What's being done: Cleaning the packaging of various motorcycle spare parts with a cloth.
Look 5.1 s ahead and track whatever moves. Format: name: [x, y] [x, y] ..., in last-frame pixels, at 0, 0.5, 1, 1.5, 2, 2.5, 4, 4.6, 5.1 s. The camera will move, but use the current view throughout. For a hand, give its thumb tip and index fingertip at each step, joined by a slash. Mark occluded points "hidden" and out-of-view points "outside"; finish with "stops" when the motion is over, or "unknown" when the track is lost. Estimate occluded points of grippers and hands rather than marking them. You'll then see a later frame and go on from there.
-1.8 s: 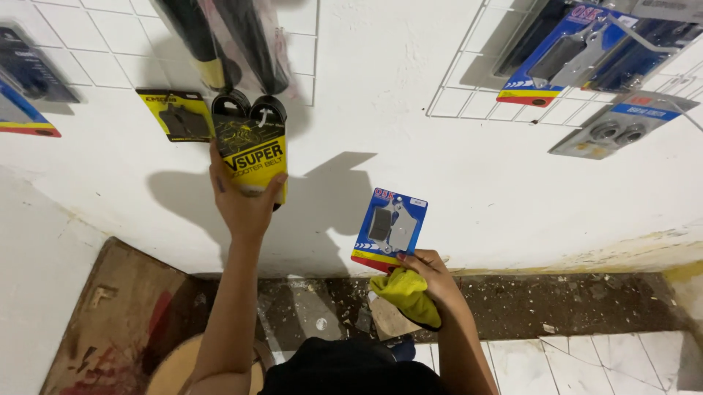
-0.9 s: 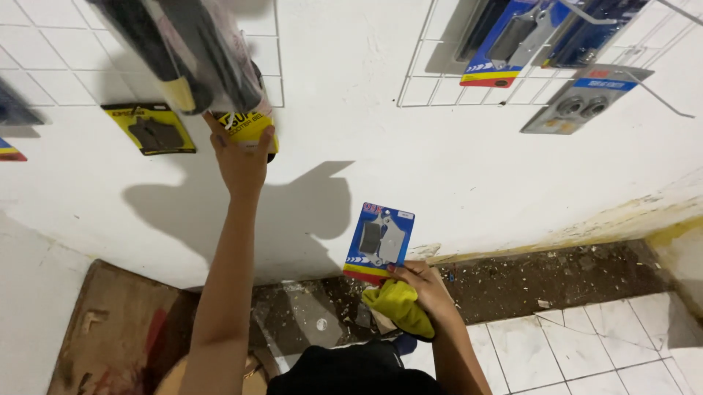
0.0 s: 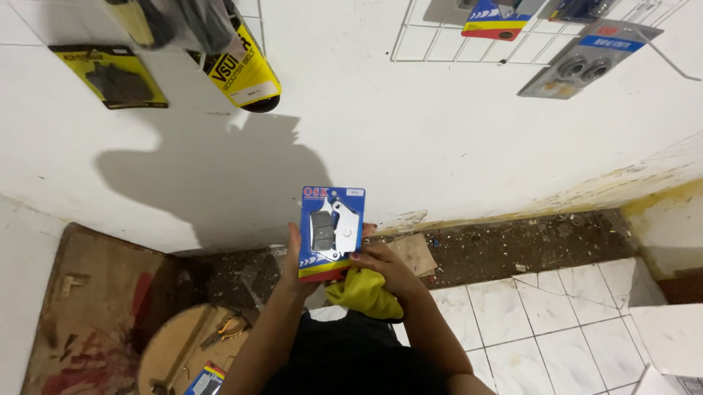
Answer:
blue brake pad package: [332, 233] [355, 214] [365, 211] [354, 213] [369, 202] [397, 197] [412, 217] [404, 198] [395, 196]
yellow cloth: [365, 294] [416, 233] [399, 209] [391, 214] [391, 237] [422, 226] [451, 215] [425, 225] [412, 226]
left hand: [296, 215]/[350, 214] [312, 216]/[358, 193] [340, 230]/[360, 214] [322, 224]/[341, 227] [343, 213]/[354, 192] [379, 204]/[393, 188] [404, 218]/[406, 196] [395, 212]/[399, 192] [378, 210]/[390, 177]
right hand: [350, 256]/[354, 264] [444, 193]/[416, 190] [393, 211]/[398, 190] [380, 215]/[386, 196] [381, 243]/[383, 222] [406, 223]/[409, 206] [439, 202]/[451, 198] [404, 232]/[425, 212] [393, 230]/[411, 210]

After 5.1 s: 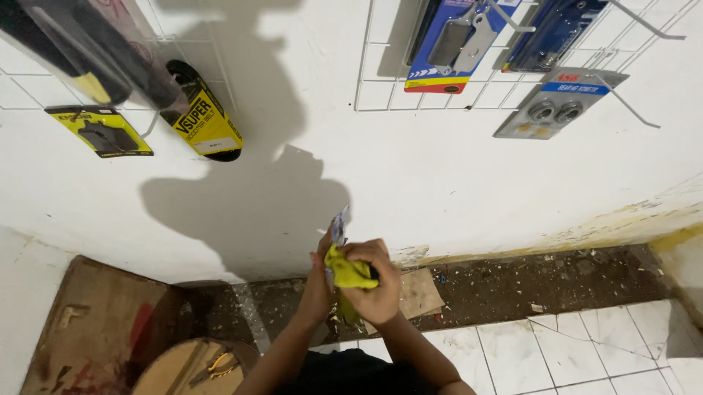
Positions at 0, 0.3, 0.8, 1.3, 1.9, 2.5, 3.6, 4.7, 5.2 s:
blue brake pad package: [336, 241] [332, 237] [335, 248] [340, 252] [328, 246] [324, 243] [316, 244] [315, 253] [313, 253]
yellow cloth: [349, 272] [342, 286] [350, 293] [354, 290] [357, 306] [363, 297] [359, 301] stops
left hand: [313, 256]/[336, 222] [285, 235]/[322, 223] [297, 272]/[325, 231] [309, 271]/[328, 240] [316, 269]/[331, 256] [313, 269]/[330, 269] [304, 284]/[312, 266] [265, 290]/[336, 248] [284, 276]/[330, 242]
right hand: [332, 276]/[346, 256] [326, 288]/[334, 276] [333, 292]/[341, 283] [343, 287]/[346, 283] [341, 304]/[349, 297] [346, 296]/[356, 286] [344, 302]/[352, 291] [342, 295]/[347, 286] [340, 298]/[347, 287]

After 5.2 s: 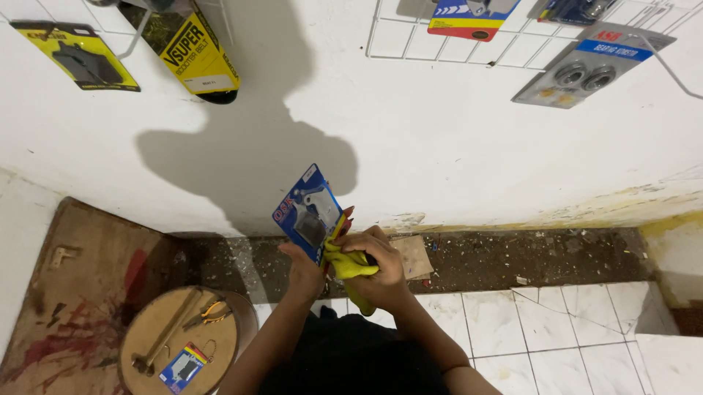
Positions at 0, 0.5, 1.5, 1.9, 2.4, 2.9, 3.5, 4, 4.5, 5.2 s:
blue brake pad package: [310, 215] [313, 217] [317, 234] [312, 236] [324, 231] [316, 227] [321, 224] [319, 210] [315, 216] [306, 219]
yellow cloth: [350, 269] [350, 273] [362, 296] [357, 293] [350, 258] [342, 266] [341, 253] [329, 224] [324, 260] [350, 236]
left hand: [277, 237]/[330, 205] [282, 238]/[294, 229] [286, 260]/[327, 235] [276, 266]/[332, 227] [299, 250]/[326, 240] [278, 247]/[303, 237] [288, 256]/[309, 241] [297, 227]/[295, 229] [291, 217]/[316, 222] [294, 232]/[295, 234]
right hand: [335, 264]/[344, 253] [336, 269]/[342, 258] [347, 293]/[353, 280] [342, 289]/[349, 278] [338, 259]/[343, 250] [329, 263]/[335, 253] [333, 247]/[335, 237] [325, 223]/[328, 209] [312, 260]/[320, 244] [340, 236]/[351, 214]

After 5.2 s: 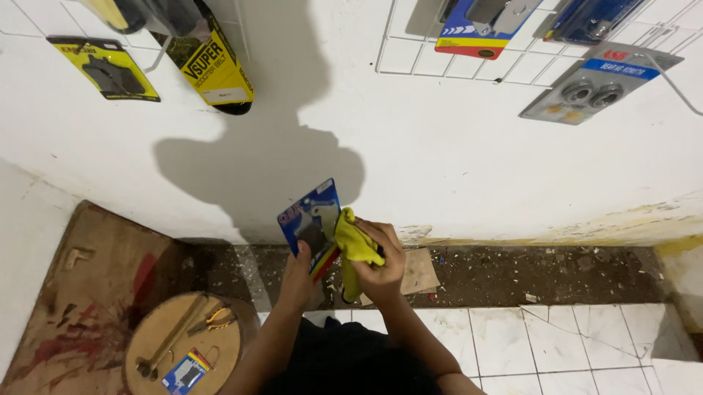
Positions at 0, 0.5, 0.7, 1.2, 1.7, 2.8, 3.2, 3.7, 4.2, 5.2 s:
blue brake pad package: [313, 228] [334, 229] [333, 230] [327, 236] [324, 223] [347, 246] [329, 231] [343, 237] [345, 233] [351, 229]
yellow cloth: [356, 246] [362, 236] [364, 241] [362, 249] [347, 270] [378, 244] [351, 274] [365, 245] [369, 244] [369, 237]
left hand: [301, 241]/[302, 243] [334, 230]/[345, 255] [324, 236]/[340, 250] [321, 235]/[319, 238] [310, 232]/[311, 236] [322, 251]/[356, 247] [293, 239]/[340, 235] [315, 243]/[352, 246] [320, 229]/[350, 243] [338, 226]/[363, 230]
right hand: [346, 245]/[357, 224] [356, 232]/[368, 212] [354, 238]/[368, 219] [351, 247]/[365, 226] [335, 268]/[347, 248] [371, 241]/[383, 220] [341, 270]/[349, 253] [355, 245]/[367, 224] [358, 243]/[367, 222] [361, 238]/[368, 214]

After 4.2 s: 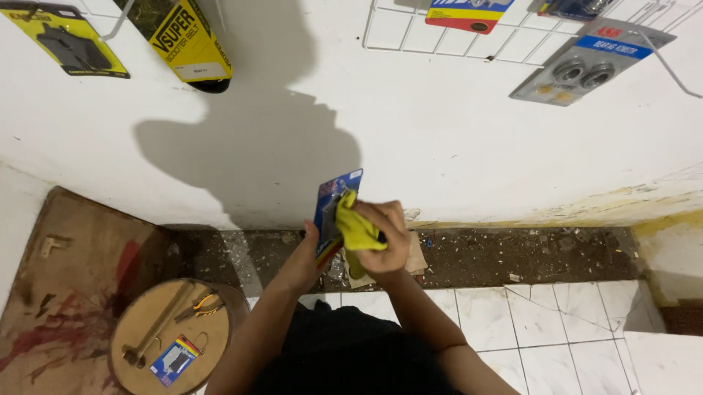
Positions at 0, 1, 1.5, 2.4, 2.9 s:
blue brake pad package: [333, 217] [339, 213] [325, 210] [320, 217] [311, 211]
yellow cloth: [357, 227] [358, 220] [336, 262] [338, 279] [329, 279]
left hand: [307, 213]/[338, 227] [326, 209]/[351, 214] [304, 208]/[344, 207] [295, 210]/[337, 204] [284, 206]/[334, 203]
right hand: [347, 226]/[355, 205] [350, 221]/[356, 197] [326, 264]/[328, 245] [328, 280]/[323, 261] [318, 279]/[317, 261]

